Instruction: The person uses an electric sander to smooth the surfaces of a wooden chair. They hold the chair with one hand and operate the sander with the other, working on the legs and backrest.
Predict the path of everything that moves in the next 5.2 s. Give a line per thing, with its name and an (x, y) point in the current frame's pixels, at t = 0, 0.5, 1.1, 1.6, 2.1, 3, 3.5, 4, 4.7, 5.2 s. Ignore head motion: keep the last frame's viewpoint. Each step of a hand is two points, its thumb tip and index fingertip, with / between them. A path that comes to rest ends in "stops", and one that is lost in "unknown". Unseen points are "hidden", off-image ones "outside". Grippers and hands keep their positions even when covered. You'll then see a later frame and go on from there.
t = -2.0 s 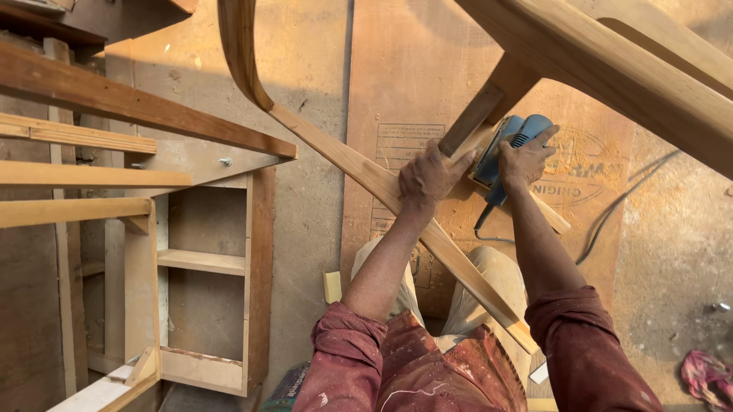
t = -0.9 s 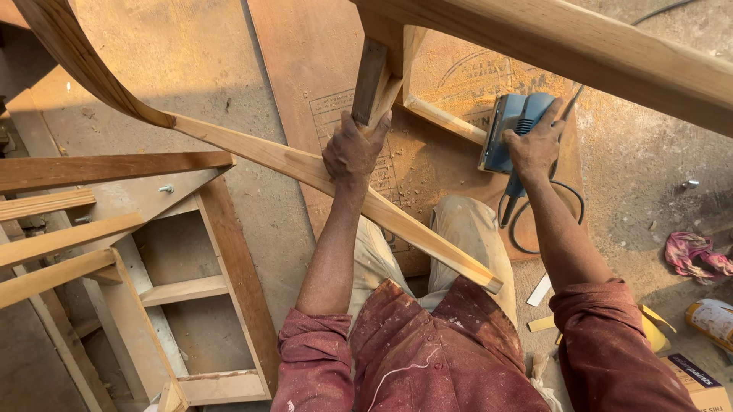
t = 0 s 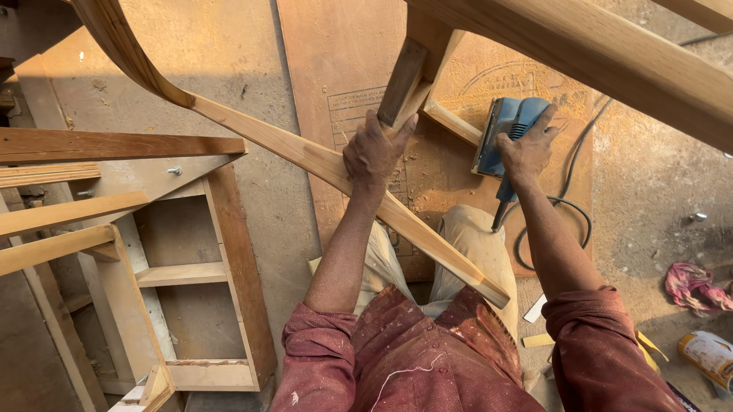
wooden chair frame: (407, 82) (410, 76) (411, 76) (408, 76) (405, 82) (413, 89) (407, 135) (408, 64) (393, 117) (403, 175)
blue electric sander: (510, 137) (461, 100) (528, 144) (555, 170) (502, 132) (528, 143) (587, 233) (631, 324) (624, 280) (604, 260)
left hand: (416, 122)/(372, 114) (414, 119)/(372, 114) (419, 125)/(376, 117) (418, 122)/(373, 114) (412, 123)/(372, 120) (421, 131)/(375, 125) (369, 129)/(351, 103) outside (333, 151)/(336, 128) (347, 271)/(350, 244)
right hand: (503, 140)/(560, 103) (453, 102)/(502, 57) (516, 146)/(576, 108) (545, 171)/(611, 144) (493, 135)/(548, 95) (518, 148)/(582, 114) (582, 228)/(646, 211) (636, 326)/(701, 330) (620, 296)/(691, 287) (600, 273)/(664, 248)

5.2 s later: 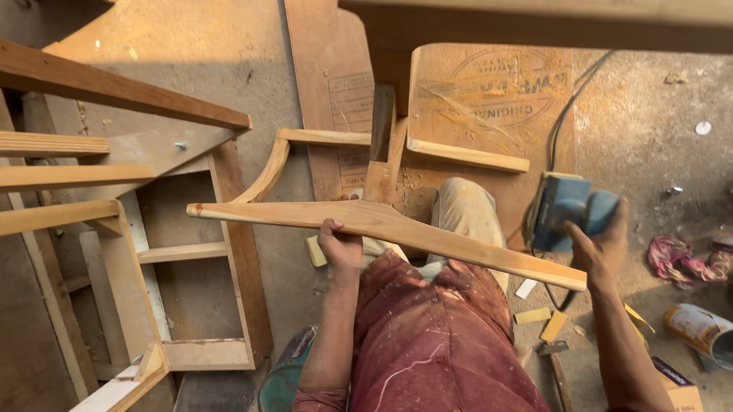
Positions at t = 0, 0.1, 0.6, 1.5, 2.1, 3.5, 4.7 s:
wooden chair frame: (389, 132) (390, 148) (383, 163) (388, 154) (387, 154) (381, 144) (378, 148)
blue electric sander: (570, 215) (562, 213) (532, 181) (488, 151) (441, 139) (434, 134) (523, 169)
left hand: (336, 219)/(339, 198) (331, 224)/(337, 213) (326, 229)/(288, 237) (354, 220)/(353, 219) (350, 216)/(351, 216) (351, 213)/(348, 213) (342, 209)/(342, 212)
right hand: (567, 227)/(621, 201) (556, 219)/(608, 189) (526, 184)/(571, 148) (483, 153)/(523, 117) (434, 138)/(470, 102) (426, 133)/(460, 93) (520, 164)/(568, 140)

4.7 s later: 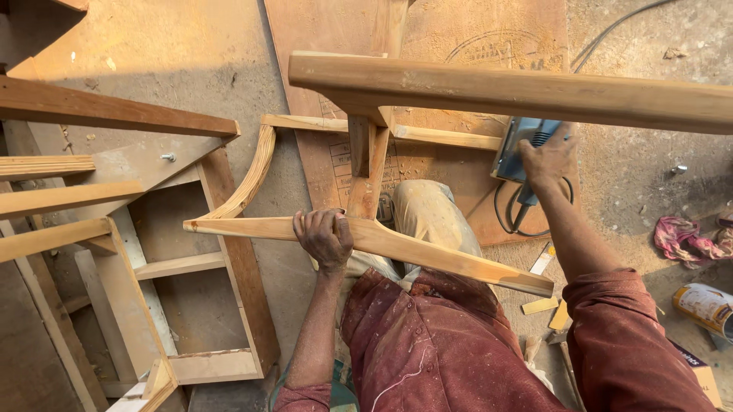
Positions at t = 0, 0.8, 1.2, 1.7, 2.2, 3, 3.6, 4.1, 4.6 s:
wooden chair frame: (370, 143) (364, 137) (367, 135) (365, 135) (366, 126) (348, 104) (350, 101) (349, 110) (350, 110)
blue electric sander: (527, 149) (423, 122) (477, 134) (521, 149) (488, 134) (508, 107) (459, 103) (488, 114) (492, 127)
left hand: (338, 212)/(339, 214) (338, 208)/(337, 213) (337, 208)/(338, 212) (335, 207)/(336, 211) (334, 204)/(332, 209) (306, 193)/(310, 195) (312, 190)/(308, 196) stops
right hand: (524, 144)/(573, 114) (415, 130)/(442, 88) (472, 126)/(502, 103) (522, 121)/(554, 111) (480, 133)/(518, 97) (494, 108)/(537, 79) (438, 111)/(473, 75) (481, 107)/(517, 100) (486, 122)/(518, 96)

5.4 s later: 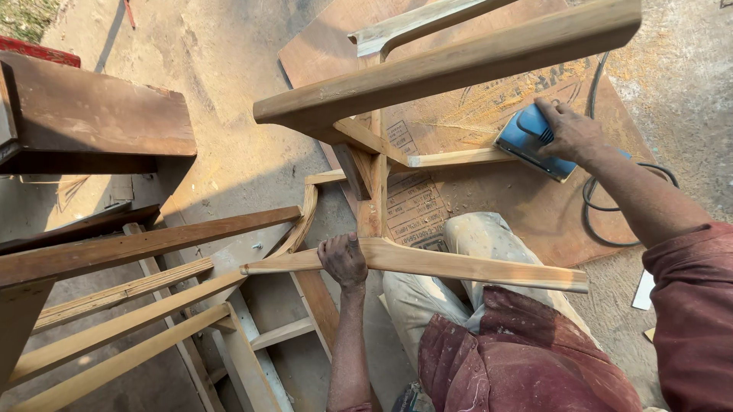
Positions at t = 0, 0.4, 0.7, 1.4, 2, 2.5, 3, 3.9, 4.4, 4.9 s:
wooden chair frame: (369, 154) (370, 157) (367, 156) (365, 155) (363, 157) (364, 160) (370, 152) (395, 83) (370, 140) (403, 188)
blue electric sander: (538, 142) (507, 143) (473, 143) (520, 142) (491, 144) (451, 157) (659, 206) outside outside outside
left hand: (352, 231)/(354, 242) (361, 232)/(358, 239) (361, 233)/(357, 238) (354, 229)/(355, 240) (362, 227)/(360, 237) (362, 226)/(361, 236) (398, 223)/(399, 211) (380, 87)/(386, 102) (366, 180)/(375, 179) (426, 251)/(428, 246)
right hand: (538, 156)/(537, 97) (508, 155)/(501, 107) (468, 156)/(459, 114) (522, 158)/(512, 114) (496, 158)/(481, 119) (456, 166)/(438, 129) (633, 215)/(683, 167) outside outside outside

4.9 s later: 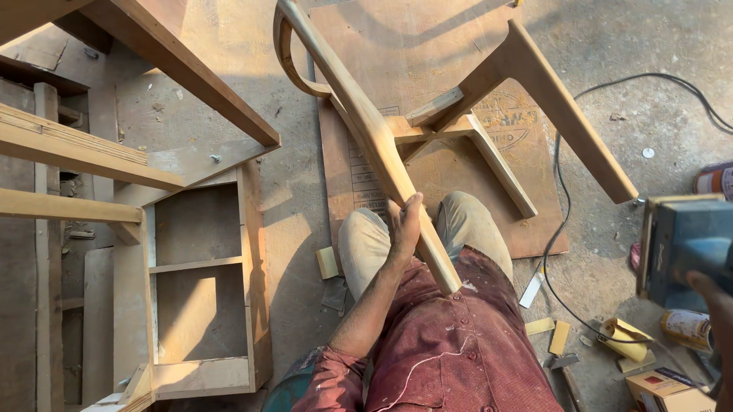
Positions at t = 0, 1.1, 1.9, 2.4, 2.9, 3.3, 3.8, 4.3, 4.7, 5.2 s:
wooden chair frame: (421, 135) (411, 135) (405, 136) (415, 130) (418, 123) (418, 125) (421, 131) (410, 123) (416, 128) (425, 126)
blue electric sander: (687, 252) (603, 149) (530, 27) (573, 150) (559, 56) (539, 38) (613, 152) (554, 26) (553, 16) (634, 130)
left hand: (417, 193)/(411, 199) (389, 159)/(352, 136) (386, 162)/(351, 134) (389, 163)/(352, 130) (386, 163)/(352, 130) (386, 163)/(346, 130) (354, 87)/(335, 101) (350, 84)/(335, 105) (350, 86)/(337, 105) (353, 78)/(341, 96)
right hand: (684, 271)/(688, 275) (600, 161)/(654, 79) (531, 24)/outside (585, 171)/(602, 94) (560, 74)/outside (551, 42)/outside (628, 156)/(655, 76) (564, 28)/outside (561, 12)/outside (649, 128)/(682, 58)

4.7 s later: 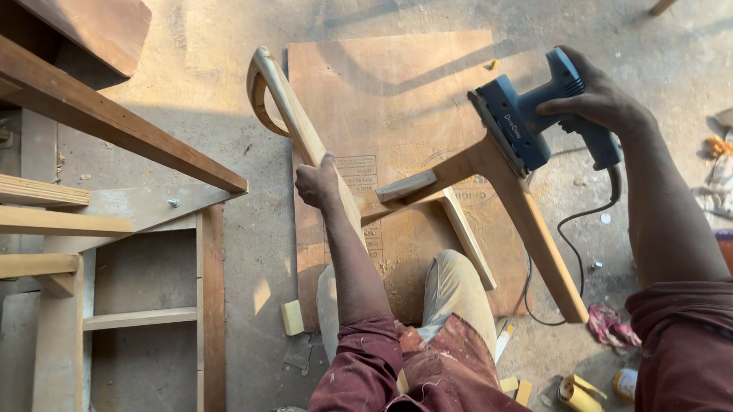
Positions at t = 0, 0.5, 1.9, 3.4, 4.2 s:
blue electric sander: (533, 118) (605, 233) (570, 172) (530, 126) (594, 267)
left hand: (328, 156)/(314, 172) (332, 148)/(318, 163) (332, 148)/(311, 167) (340, 159)/(311, 168) (344, 155)/(312, 159)
right hand: (541, 118)/(558, 48) (619, 235)/(647, 171) (585, 173)/(601, 114) (537, 130)/(562, 56) (601, 284)/(641, 207)

